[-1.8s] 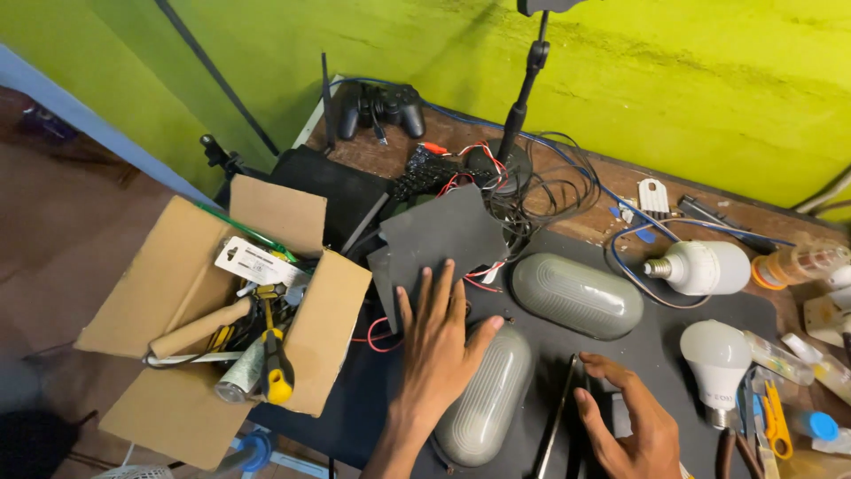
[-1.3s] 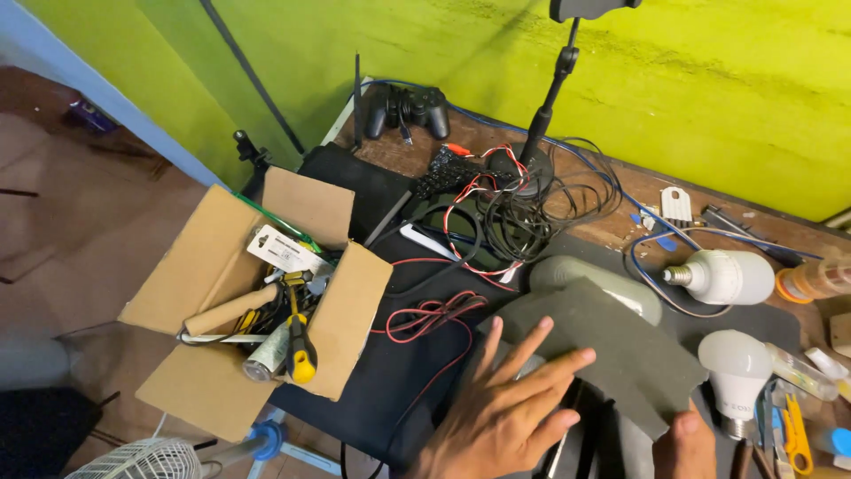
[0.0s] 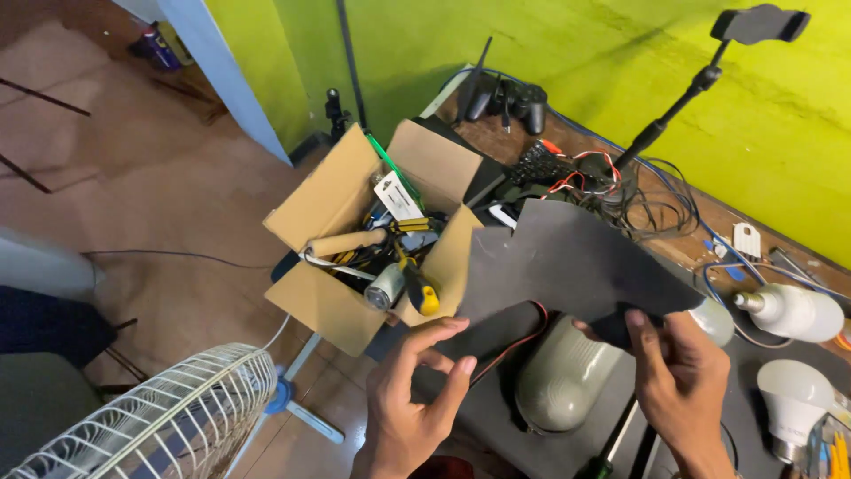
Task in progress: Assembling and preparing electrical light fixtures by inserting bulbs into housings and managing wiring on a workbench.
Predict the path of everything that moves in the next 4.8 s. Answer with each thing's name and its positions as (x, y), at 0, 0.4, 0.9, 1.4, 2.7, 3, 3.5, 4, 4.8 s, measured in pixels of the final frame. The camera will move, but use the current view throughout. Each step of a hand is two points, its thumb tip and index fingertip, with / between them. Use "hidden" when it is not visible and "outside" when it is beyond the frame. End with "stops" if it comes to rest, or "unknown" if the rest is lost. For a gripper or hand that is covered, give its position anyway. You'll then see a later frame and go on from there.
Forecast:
dark gray sandpaper sheet: (572, 270) (498, 196) (455, 175) (447, 177) (433, 154) (441, 154) stops
red and black wire bundle: (525, 333) (525, 333) (525, 333) (525, 333) (525, 333) (525, 333) (525, 333) (535, 297) (580, 324)
left hand: (466, 359)/(455, 336) (404, 205)/(389, 180) (395, 188)/(389, 142) (407, 204)/(410, 161) (387, 192)/(388, 161) (401, 192)/(396, 159) (525, 247)/(533, 227) (531, 333)/(521, 277) (591, 346)/(585, 340)
right hand: (640, 317)/(642, 347) (577, 235)/(565, 211) (528, 211)/(492, 186) (492, 190)/(457, 170) (481, 157)/(460, 153) (532, 158)/(520, 154) (549, 279)/(539, 254) (547, 306)/(531, 286) (560, 368)/(558, 339)

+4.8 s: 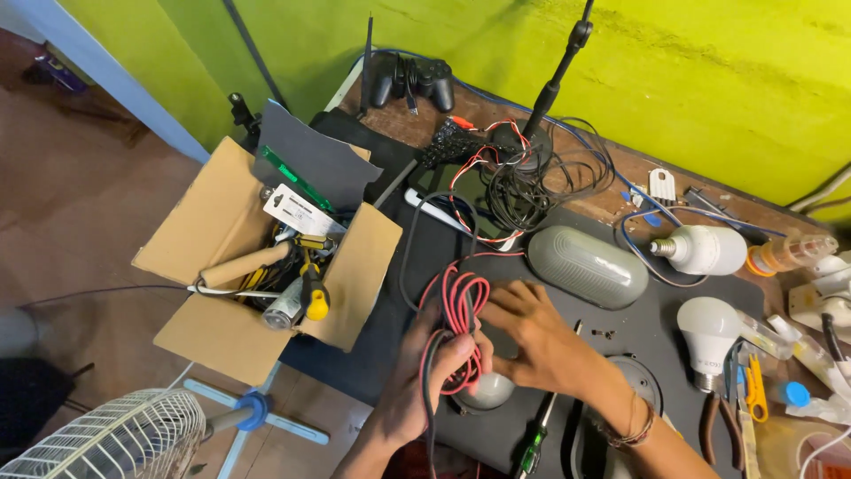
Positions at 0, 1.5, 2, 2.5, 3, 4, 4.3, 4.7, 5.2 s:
red and black wire bundle: (460, 319) (490, 305) (537, 300) (520, 313) (419, 277) (433, 246) stops
black rubber gasket ring: (436, 246) (436, 246) (428, 259) (484, 266) (483, 313) (524, 321) (507, 322) (516, 342) (516, 342)
left hand: (471, 340)/(474, 332) (444, 314)/(462, 296) (448, 326)/(444, 316) (447, 349)/(461, 328) (456, 389)/(469, 359) (477, 387)/(480, 379) (482, 348)/(482, 346) (482, 187)/(481, 173) (462, 161)/(460, 145)
right hand: (472, 355)/(469, 326) (513, 376)/(495, 372) (549, 363)/(527, 358) (517, 347)/(505, 341) (442, 335)/(447, 323) (529, 372)/(539, 400) (538, 341)/(565, 374) (528, 251)/(526, 247) (509, 167)/(507, 165)

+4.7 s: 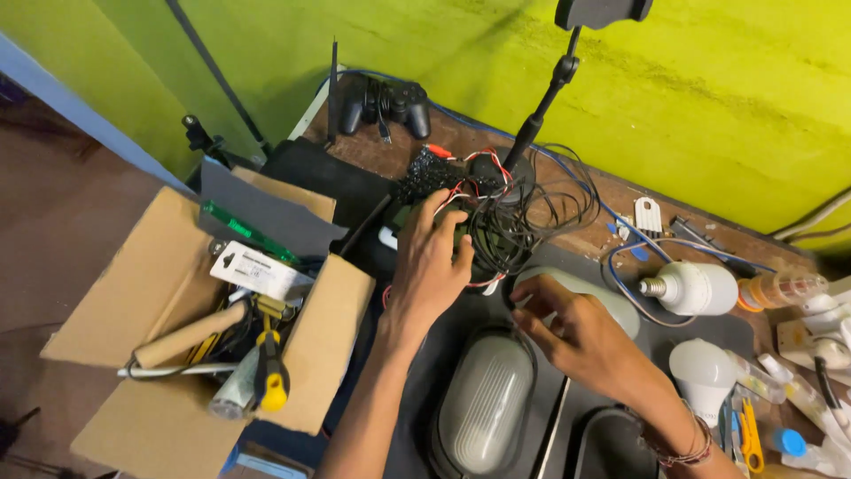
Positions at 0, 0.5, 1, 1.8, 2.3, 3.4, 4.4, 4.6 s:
black bubble wrap piece: (428, 173) (436, 167) (429, 159) (447, 169) (430, 298) (380, 383) (430, 174) (422, 184)
black router with antenna: (359, 224) (359, 224) hidden hidden hidden hidden (378, 209) (377, 216)
left hand: (463, 236)/(462, 221) (441, 200)/(438, 182) (426, 192)/(420, 173) (441, 192)/(437, 175) (404, 323)/(392, 316) (365, 384)/(352, 371) (392, 208)/(355, 207) (380, 201)/(325, 198)
right hand: (516, 315)/(514, 307) (493, 215)/(490, 212) (434, 194)/(447, 169) (453, 166)/(444, 164) (442, 267)/(443, 263) (370, 423)/(367, 370) (441, 152)/(432, 132) (433, 163)/(418, 150)

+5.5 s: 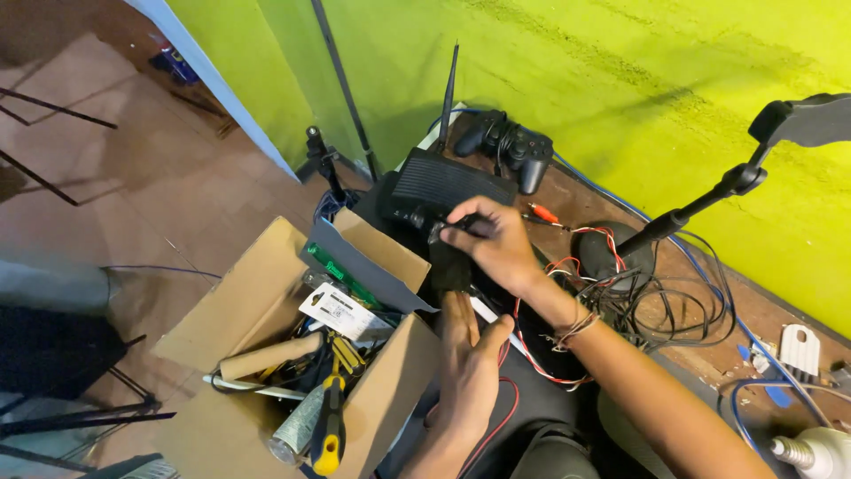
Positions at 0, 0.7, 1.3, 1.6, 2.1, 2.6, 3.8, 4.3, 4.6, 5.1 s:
black bubble wrap piece: (441, 250) (434, 278) stops
black cable bundle with red and white leads: (605, 303) (605, 303) (605, 303) (605, 303) (599, 340) (597, 319) (670, 305) (696, 331) (764, 351) (549, 280)
white-edged tablet: (532, 326) (532, 326) (545, 315) (541, 316) (553, 316) (553, 311) (551, 325) (544, 320) (542, 318) (538, 325)
left hand: (502, 320)/(451, 291) (554, 362)/(502, 301) (545, 258)/(525, 217) (542, 261)/(526, 225) (546, 307)/(524, 269) (544, 306)/(518, 275) (545, 322)/(541, 301) (595, 366)/(572, 285) (579, 333)/(566, 284) (513, 250)/(520, 234)
right hand: (442, 234)/(451, 223) (532, 244)/(533, 259) (520, 251)/(523, 225) (526, 256)/(523, 229) (596, 353)/(596, 307) (563, 370)/(598, 316) (693, 331)/(699, 321) (711, 363)/(716, 372) (789, 377)/(798, 404) (562, 334)/(554, 328)

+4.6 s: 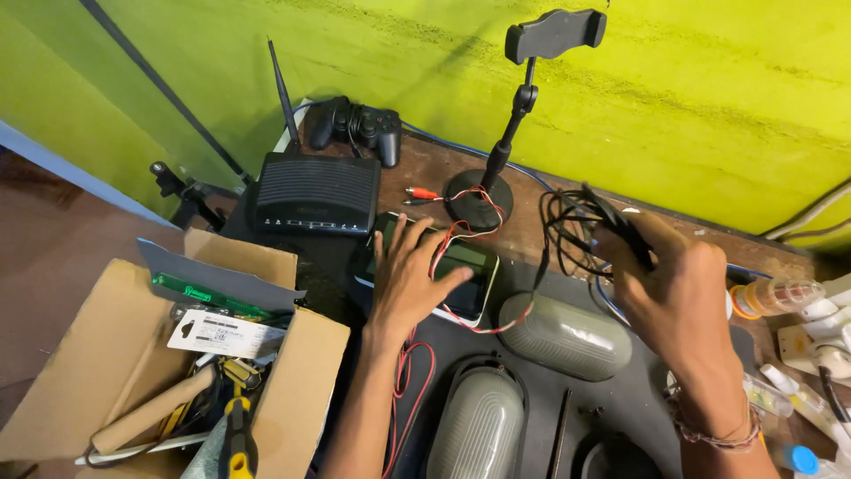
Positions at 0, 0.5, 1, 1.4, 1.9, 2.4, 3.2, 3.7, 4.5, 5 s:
black cable bundle with red and white leads: (585, 229) (416, 231) (425, 240) (406, 235) (413, 232) (408, 226) (419, 244) stops
black phone stand: (500, 154) (500, 154) (500, 154) (500, 154) (500, 154) (459, 147) stops
large cylindrical white LED bulb: (689, 301) (689, 301) (689, 301) (689, 301) (689, 301) (689, 301) (689, 301) (689, 301) (696, 300) (563, 241)
round white LED bulb: (711, 390) (711, 390) (711, 390) (711, 390) (711, 390) (711, 390) (711, 390) (711, 390) (702, 390) (636, 258)
left hand: (468, 272)/(446, 234) (378, 215)/(378, 198) (459, 266)/(462, 239) (488, 265)/(483, 233) (496, 272)/(489, 243) (477, 259)/(471, 239) (553, 333)/(557, 313) (593, 391)/(607, 337) (688, 328)/(690, 276) (545, 242)/(543, 236)
right hand: (605, 242)/(617, 260) (429, 271)/(422, 268) (450, 319)/(444, 293) (500, 304)/(484, 279) (517, 249)/(508, 220) (464, 220)/(450, 186) (606, 347)/(614, 328) (782, 426)/(765, 385) (686, 406)/(698, 349) (629, 265)/(649, 222)

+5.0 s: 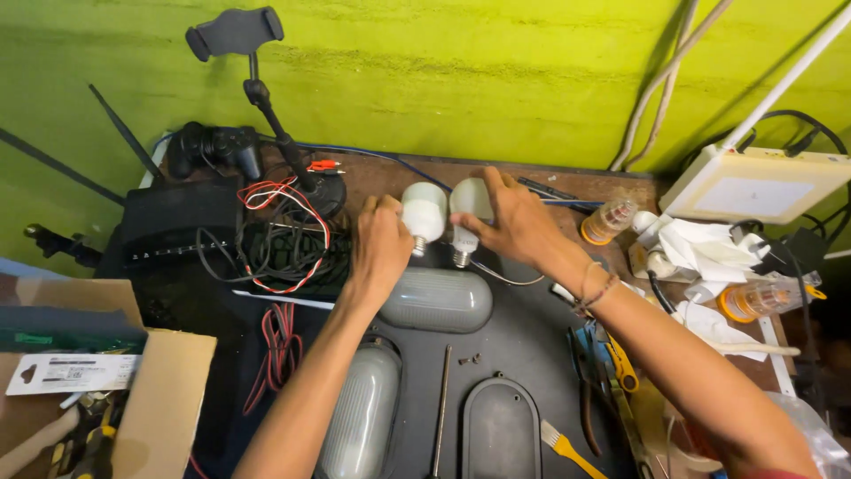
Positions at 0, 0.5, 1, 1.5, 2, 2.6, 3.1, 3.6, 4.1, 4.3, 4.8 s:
large cylindrical white LED bulb: (423, 213) (369, 188) (366, 198) stops
round white LED bulb: (468, 213) (412, 194) stops
slim black and silver tool: (552, 193) (552, 193) (534, 190) (529, 199) (532, 189) (528, 193) (516, 173) (480, 166) (476, 169) (467, 182) (475, 176)
left hand: (396, 217)/(397, 211) (401, 231)/(382, 189) (472, 238)/(470, 213) (480, 238)/(478, 215) (484, 244)/(482, 205) (490, 256)/(495, 210) (496, 253)/(497, 210) (494, 236)/(484, 206) (497, 240)/(482, 201) stops
right hand: (461, 220)/(474, 179) (415, 201)/(430, 166) (543, 200)/(544, 192) (536, 221)/(549, 198) (527, 202)/(545, 186) (530, 189)/(542, 182) (519, 175)/(515, 168) (495, 165)/(481, 160) (494, 179)/(480, 174) (495, 185)/(477, 175) (511, 173)/(496, 166)

